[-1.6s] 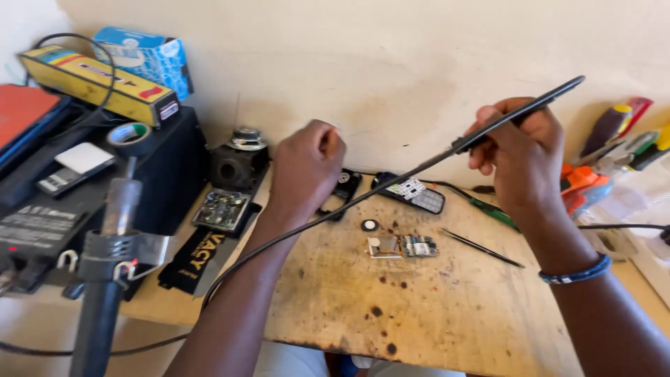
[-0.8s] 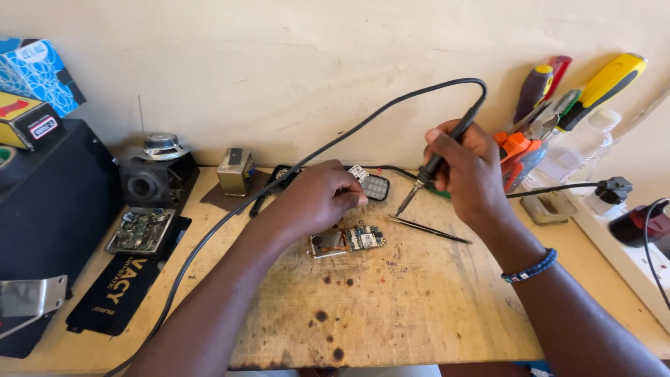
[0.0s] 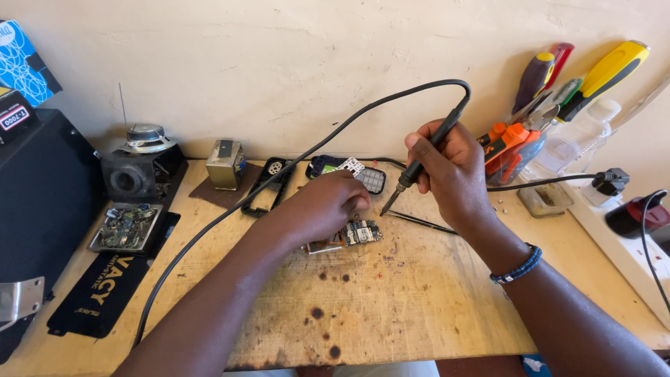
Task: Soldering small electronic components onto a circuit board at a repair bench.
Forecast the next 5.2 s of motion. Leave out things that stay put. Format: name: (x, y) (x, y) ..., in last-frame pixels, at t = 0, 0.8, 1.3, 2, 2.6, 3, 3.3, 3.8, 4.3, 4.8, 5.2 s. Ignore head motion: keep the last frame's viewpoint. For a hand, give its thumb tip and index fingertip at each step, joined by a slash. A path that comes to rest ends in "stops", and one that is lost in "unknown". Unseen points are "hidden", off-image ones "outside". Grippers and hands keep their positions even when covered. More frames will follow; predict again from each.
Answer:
black corded soldering iron: (418, 164) (419, 168) (416, 172) (411, 176) stops
right hand: (411, 135)/(413, 142) (413, 139)/(416, 146) (409, 142)/(413, 148) (404, 146)/(407, 152) (402, 151)/(405, 154) (405, 155)/(406, 154) (411, 156)/(410, 150) (413, 157)/(411, 150) (411, 159)/(411, 149) stops

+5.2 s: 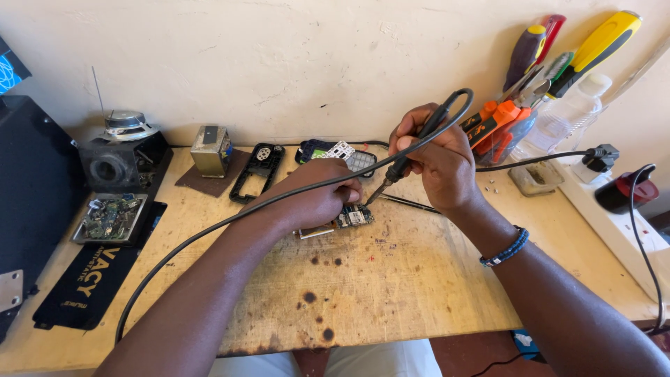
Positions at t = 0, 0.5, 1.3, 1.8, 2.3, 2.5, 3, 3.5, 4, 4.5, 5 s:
black corded soldering iron: (403, 161) (405, 160) (409, 159) (412, 146) (421, 142) (419, 143) (407, 149) (401, 161) (398, 167) stops
phone circuit board with screen: (336, 221) (336, 221) (336, 221) (336, 221) (344, 216) (340, 214) (321, 222) stops
small coil of solder wire: hidden hidden hidden (347, 192) (343, 187) (341, 185) (337, 180) (337, 203) hidden hidden hidden
left hand: (360, 189)/(359, 198) (359, 186)/(362, 195) (360, 189)/(371, 172) (344, 177)/(358, 180) (361, 228)/(358, 205) (356, 227)/(354, 209) (334, 168)/(348, 172) (344, 188)/(349, 193) (344, 211)/(345, 216) stops
right hand: (400, 143)/(400, 132) (404, 139)/(404, 129) (408, 138)/(407, 127) (415, 122)/(416, 119) (421, 112)/(420, 116) (419, 115)/(418, 118) (410, 124)/(407, 127) (399, 138)/(398, 138) (395, 149)/(393, 144) (390, 148)/(390, 146) (388, 148)/(388, 146)

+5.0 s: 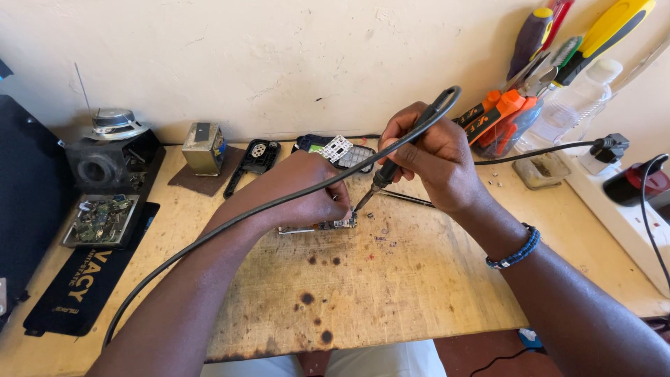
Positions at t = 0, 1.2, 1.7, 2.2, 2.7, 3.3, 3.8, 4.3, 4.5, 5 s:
black corded soldering iron: (393, 164) (399, 158) (402, 144) (408, 135) (403, 135) (403, 134) (400, 153) (404, 152) (412, 145) (408, 145)
phone circuit board with screen: (318, 225) (318, 225) (318, 225) (327, 214) (326, 214) (307, 210) (308, 209) (306, 198) (305, 184) (303, 182)
left hand: (346, 208)/(343, 217) (296, 173)/(295, 178) (194, 222)/(204, 224) (342, 230)/(308, 217) (336, 227)/(325, 209) (328, 199)/(326, 202) (323, 197)/(328, 196) (324, 183)/(329, 184) (321, 169)/(326, 168) (321, 165)/(328, 163)
right hand: (386, 143)/(385, 140) (392, 141)/(389, 137) (403, 122)/(408, 119) (405, 104)/(415, 113) (402, 116)/(404, 122) (402, 113)/(405, 115) (378, 148)/(407, 130) (386, 143)/(412, 138) (394, 135)/(418, 132) (391, 137)/(412, 135)

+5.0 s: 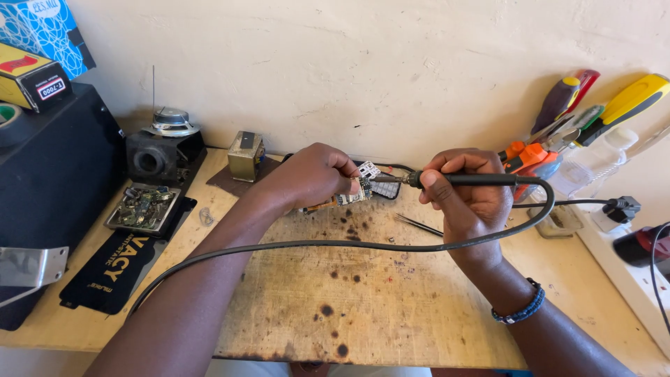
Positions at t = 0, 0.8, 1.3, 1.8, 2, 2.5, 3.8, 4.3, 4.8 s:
black corded soldering iron: (444, 179) (441, 179) (443, 179) (441, 182) (440, 182) (438, 184) (431, 189) stops
right hand: (429, 171)/(448, 171) (427, 171)/(446, 172) (429, 171)/(447, 172) (423, 173)/(442, 173) (423, 174)/(441, 173) (421, 177)/(440, 176) (411, 185)/(429, 182) stops

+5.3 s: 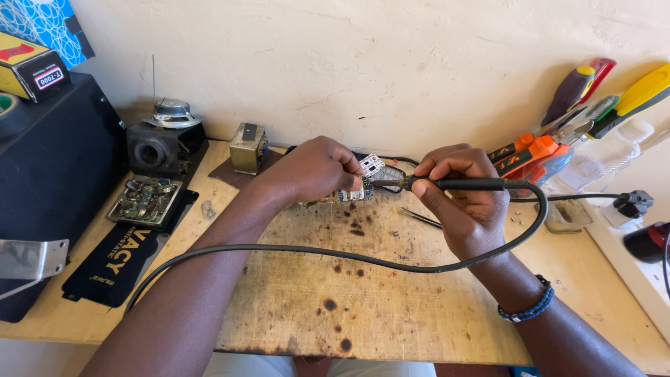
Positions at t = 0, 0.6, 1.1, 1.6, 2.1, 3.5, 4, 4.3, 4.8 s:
black corded soldering iron: (439, 183) (439, 184) (441, 184) (442, 183) (451, 172) (454, 173) (446, 173) stops
phone circuit board with screen: (339, 195) (340, 195) (341, 194) (341, 194) (345, 182) (338, 185) stops
left hand: (361, 183)/(364, 184) (361, 183)/(364, 185) (360, 182)/(364, 183) (361, 181)/(365, 182) (365, 173)/(370, 172) (358, 175)/(360, 167) stops
right hand: (417, 179)/(435, 176) (416, 179)/(435, 177) (417, 180)/(437, 177) (417, 175)/(440, 174) (430, 164)/(450, 163) (443, 166)/(453, 161) (437, 170)/(447, 161) (435, 171)/(443, 162) (434, 171)/(442, 164)

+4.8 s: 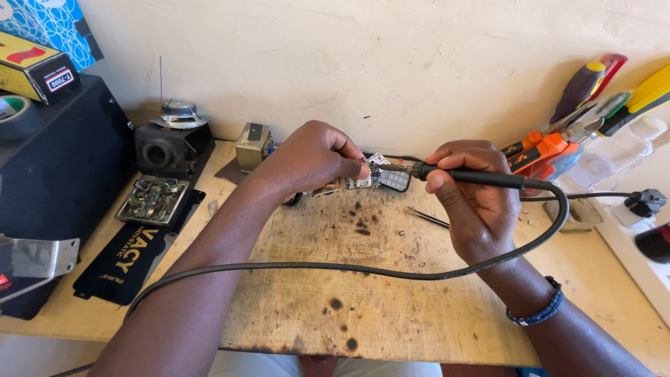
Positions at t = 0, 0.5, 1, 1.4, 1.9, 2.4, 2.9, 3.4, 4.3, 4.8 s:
black corded soldering iron: (450, 174) (451, 174) (454, 175) (453, 178) (449, 179) (450, 178) (450, 178) (448, 178) (463, 160) (460, 162)
right hand: (440, 170)/(449, 162) (442, 169)/(451, 161) (442, 170)/(453, 163) (440, 173)/(451, 164) (435, 176)/(447, 170) (435, 175)/(447, 168) (437, 176)/(449, 168) (435, 176)/(446, 168) (458, 170)/(472, 158) (453, 174)/(469, 161)

